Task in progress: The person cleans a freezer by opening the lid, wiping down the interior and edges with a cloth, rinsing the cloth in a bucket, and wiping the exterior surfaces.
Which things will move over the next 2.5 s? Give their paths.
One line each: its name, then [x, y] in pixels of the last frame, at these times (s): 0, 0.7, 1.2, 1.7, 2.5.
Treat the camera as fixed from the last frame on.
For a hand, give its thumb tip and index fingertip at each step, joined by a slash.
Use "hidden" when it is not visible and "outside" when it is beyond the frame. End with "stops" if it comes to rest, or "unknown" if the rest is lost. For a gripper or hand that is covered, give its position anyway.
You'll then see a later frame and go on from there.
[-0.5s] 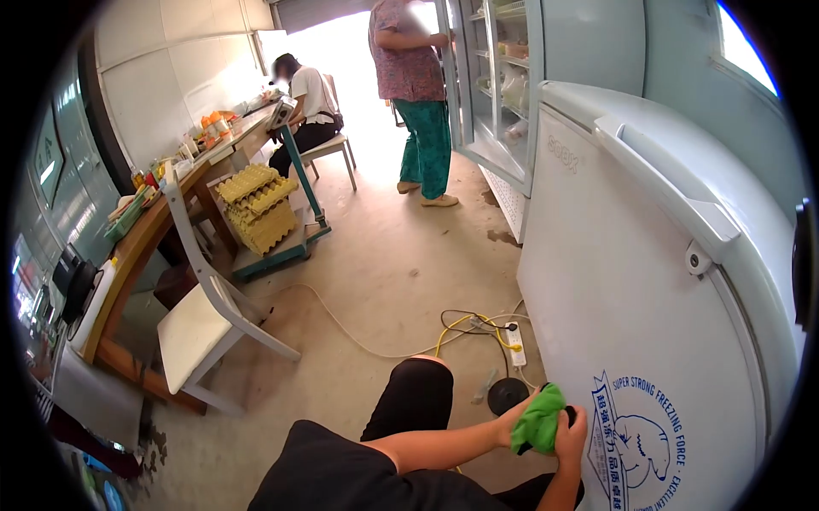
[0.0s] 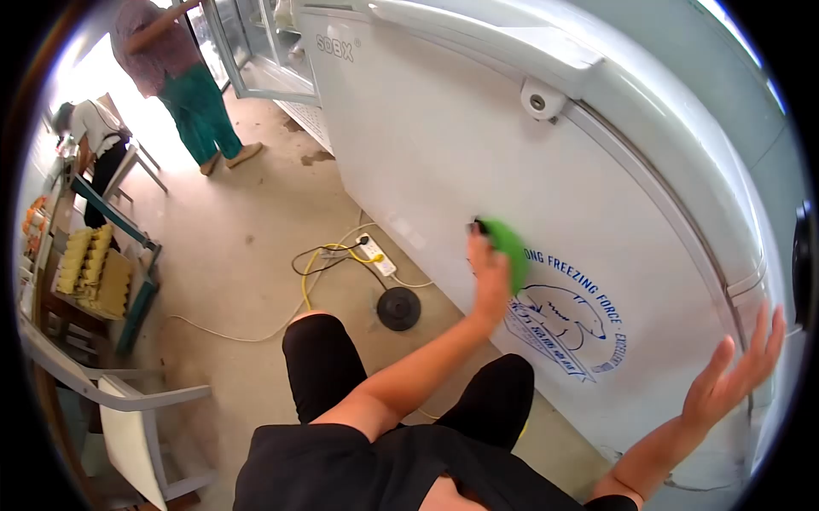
green and black cloth: [503, 250] [495, 245] [508, 184] [447, 136] [395, 171]
left hand: [491, 253]/[480, 236] [517, 248]/[486, 226] [523, 197]/[502, 157] [464, 147]/[441, 124] [411, 170]/[388, 162]
right hand: [726, 345]/[762, 306] [694, 302]/[758, 258] [690, 295]/[760, 254] [728, 282]/[769, 254] [773, 247]/[777, 243]

